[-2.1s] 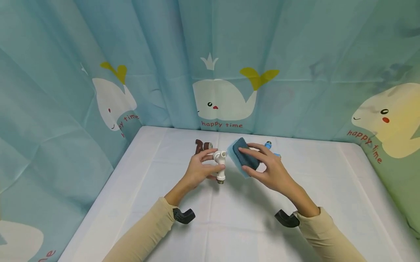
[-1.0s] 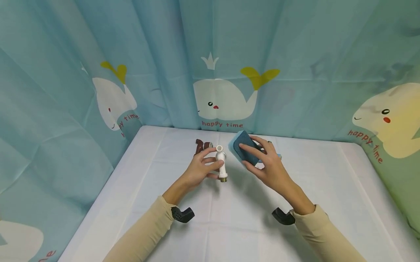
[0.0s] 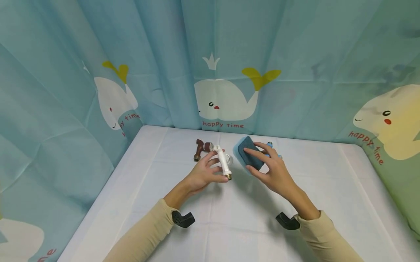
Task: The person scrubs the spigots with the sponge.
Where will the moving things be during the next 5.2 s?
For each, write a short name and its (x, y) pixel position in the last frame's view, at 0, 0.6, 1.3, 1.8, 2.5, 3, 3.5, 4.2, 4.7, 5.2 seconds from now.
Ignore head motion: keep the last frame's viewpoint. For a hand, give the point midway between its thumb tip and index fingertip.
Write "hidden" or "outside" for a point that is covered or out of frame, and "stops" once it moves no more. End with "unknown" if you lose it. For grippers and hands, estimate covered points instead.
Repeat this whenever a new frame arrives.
blue sponge: (249, 154) (248, 156) (237, 160) (238, 161) (240, 162) (237, 157) (236, 155) (240, 151) (236, 159) (243, 146)
left hand: (225, 164) (222, 160) (226, 161) (226, 159) (224, 155) (227, 161) (229, 165) (227, 161) (225, 157) (227, 167)
right hand: (247, 160) (247, 161) (237, 167) (237, 164) (238, 163) (235, 168) (234, 165) (235, 162) (237, 163) (240, 154)

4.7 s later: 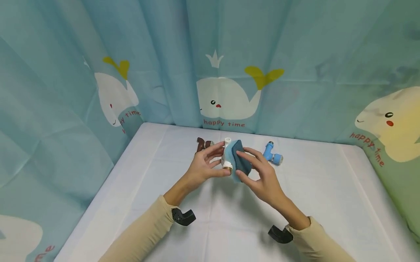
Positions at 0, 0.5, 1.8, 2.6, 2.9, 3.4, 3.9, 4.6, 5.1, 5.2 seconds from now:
blue sponge: (238, 159) (245, 145) (246, 155) (247, 158) (242, 159) (246, 151) (265, 150) (290, 158) (294, 162) (294, 162)
white spigot: (226, 157) (230, 169) (228, 164) (225, 167) (222, 170) (222, 168) (227, 168) (252, 151) stops
left hand: (227, 156) (229, 166) (226, 157) (228, 166) (226, 162) (226, 162) (227, 162) (242, 149) stops
right hand: (239, 163) (242, 154) (246, 160) (247, 163) (240, 169) (240, 163) (262, 151) (289, 155) (293, 159) (293, 159)

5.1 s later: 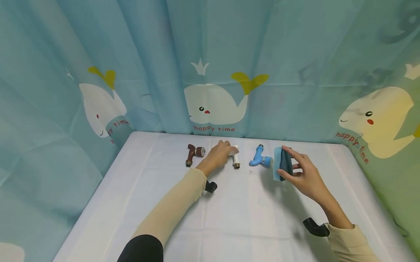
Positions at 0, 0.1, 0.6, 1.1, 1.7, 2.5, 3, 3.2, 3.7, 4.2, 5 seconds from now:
blue sponge: (282, 164) (282, 164) (279, 166) (267, 165) (231, 161) (234, 162) (236, 162) (235, 163) (233, 152) (233, 152) (231, 159)
white spigot: (235, 156) (235, 156) (225, 154) stops
brown spigot: (193, 153) (193, 153) (199, 150) (211, 151) (217, 163) (215, 151) (213, 152) (213, 151) (216, 162) (214, 169) (216, 159)
left hand: (233, 153) (233, 151) (199, 151) (212, 147) (219, 160) (214, 150) (211, 150) (212, 150) (217, 159) (218, 163) (217, 157)
right hand: (282, 160) (282, 161) (278, 163) (265, 162) (231, 166) stops

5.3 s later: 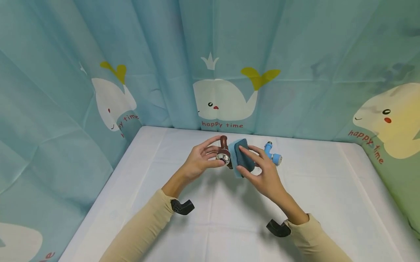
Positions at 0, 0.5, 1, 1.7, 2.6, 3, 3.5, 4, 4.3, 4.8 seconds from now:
blue sponge: (241, 157) (242, 159) (243, 159) (243, 150) (249, 152) (251, 155) (252, 156) (252, 157) (254, 157) (256, 159)
brown spigot: (224, 151) (223, 145) (222, 146) (226, 154) (221, 155) (220, 157) (217, 155) (219, 163) (221, 166) (214, 158)
left hand: (224, 149) (221, 144) (219, 143) (224, 150) (219, 146) (220, 150) (219, 153) (218, 149) (222, 161) (215, 154)
right hand: (238, 159) (238, 160) (237, 158) (239, 153) (247, 155) (249, 157) (252, 159) (251, 161) (254, 160) (255, 162)

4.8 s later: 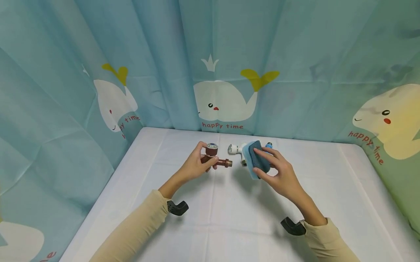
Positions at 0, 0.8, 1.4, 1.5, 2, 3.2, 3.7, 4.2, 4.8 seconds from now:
blue sponge: (255, 159) (255, 160) (236, 156) (238, 156) (236, 154) (238, 155) (233, 152) (236, 151) (240, 151)
brown spigot: (214, 158) (214, 149) (219, 149) (219, 150) (218, 150) (222, 156) (223, 166) (221, 158) (223, 167)
left hand: (215, 154) (211, 151) (219, 150) (218, 149) (217, 149) (220, 153) (220, 154) (220, 156) (227, 168)
right hand: (255, 162) (255, 163) (236, 160) (235, 159) (233, 160) (235, 160) (231, 162) (232, 162) (238, 156)

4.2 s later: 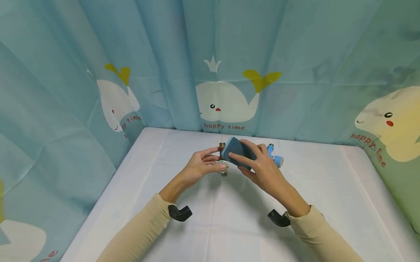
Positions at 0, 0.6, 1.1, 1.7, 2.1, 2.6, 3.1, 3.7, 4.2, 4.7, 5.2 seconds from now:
blue sponge: (238, 151) (242, 152) (243, 152) (240, 151) (241, 160) (242, 162) (243, 164) (230, 156) (236, 154) (234, 155) (232, 154)
brown spigot: (222, 159) (225, 168) (227, 167) (222, 148) (225, 148) (221, 149) (216, 153) (215, 153) (218, 159) stops
left hand: (222, 156) (229, 169) (228, 168) (218, 145) (219, 146) (217, 140) (218, 155) stops
right hand: (233, 163) (240, 157) (245, 153) (238, 155) (244, 155) (246, 160) (246, 163) (230, 165) (230, 163) (235, 157) (231, 161)

